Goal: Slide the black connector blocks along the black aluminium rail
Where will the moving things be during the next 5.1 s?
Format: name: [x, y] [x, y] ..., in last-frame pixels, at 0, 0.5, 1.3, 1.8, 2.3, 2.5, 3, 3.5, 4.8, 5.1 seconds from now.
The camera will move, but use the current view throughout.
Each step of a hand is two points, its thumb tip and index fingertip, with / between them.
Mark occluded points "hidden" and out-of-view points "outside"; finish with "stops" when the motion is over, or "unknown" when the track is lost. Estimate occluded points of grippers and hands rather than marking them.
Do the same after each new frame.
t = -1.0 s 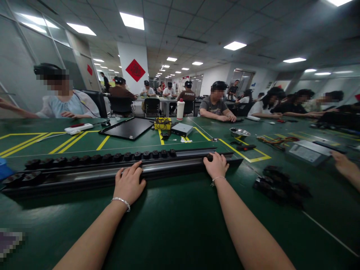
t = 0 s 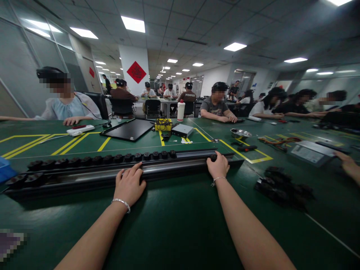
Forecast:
black connector block: [214, 157] [216, 157] [219, 157] [220, 156] [222, 157] [222, 157] [222, 157] [222, 156] stops
right hand: [210, 159]/[216, 152] [213, 159]/[216, 154] [215, 158]/[223, 154] [215, 158]/[222, 154] [215, 158]/[225, 155] [215, 158]/[227, 155] [217, 158]/[225, 154] [219, 158]/[224, 153] [222, 158]/[225, 151] [222, 157]/[226, 151]

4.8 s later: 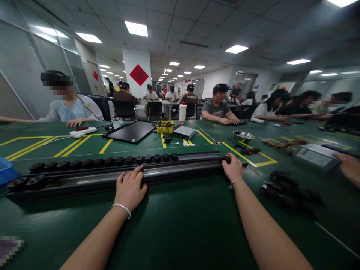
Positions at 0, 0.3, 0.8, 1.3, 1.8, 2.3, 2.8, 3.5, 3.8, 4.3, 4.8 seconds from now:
black connector block: [227, 159] [227, 159] [228, 159] [231, 159] [231, 159] [232, 158] [233, 158] [235, 158] [235, 158] [238, 158] [240, 157]
right hand: [224, 160]/[227, 153] [224, 160]/[228, 154] [225, 160]/[229, 153] [227, 160]/[233, 155] [226, 160]/[231, 156] [228, 159]/[233, 155] [229, 159]/[233, 155] [231, 159]/[235, 155] [231, 159]/[235, 156] [234, 159]/[237, 156] [235, 159]/[241, 155]

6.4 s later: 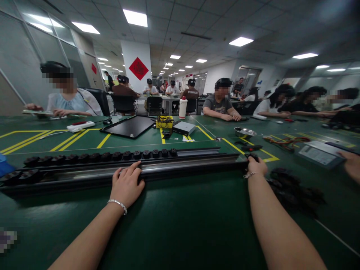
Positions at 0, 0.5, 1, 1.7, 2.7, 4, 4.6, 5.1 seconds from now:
black connector block: [30, 175] [30, 175] [30, 175] [30, 175] [40, 176] [42, 175] [46, 174] [47, 176]
left hand: [142, 179]/[142, 175] [141, 179]/[142, 175] [142, 179]/[143, 175] [147, 175]/[146, 173] [58, 173]/[24, 173] [57, 174]/[35, 174] [58, 175]/[41, 174] [57, 175]/[45, 172]

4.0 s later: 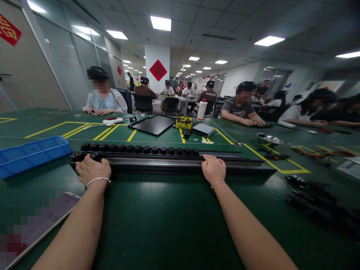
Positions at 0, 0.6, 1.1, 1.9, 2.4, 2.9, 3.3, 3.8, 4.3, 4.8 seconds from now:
black connector block: [96, 157] [99, 157] [99, 158] [102, 158] [103, 158] [104, 158] [105, 158] [106, 158] [108, 158] [110, 159]
left hand: [104, 159]/[89, 156] [104, 159]/[93, 157] [104, 159]/[95, 156] stops
right hand: [206, 161]/[203, 156] [205, 161]/[202, 156] [182, 169]/[185, 157] [182, 171]/[186, 157] stops

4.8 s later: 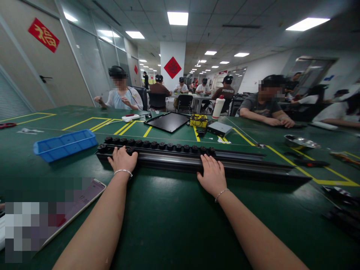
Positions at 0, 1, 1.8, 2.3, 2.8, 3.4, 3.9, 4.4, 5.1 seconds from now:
left hand: [135, 152]/[125, 147] [136, 151]/[127, 147] [136, 151]/[128, 147] [137, 151]/[128, 147] [138, 151]/[129, 148] [138, 152]/[130, 148] [139, 152]/[131, 148] [140, 152]/[133, 148] [141, 152]/[134, 154]

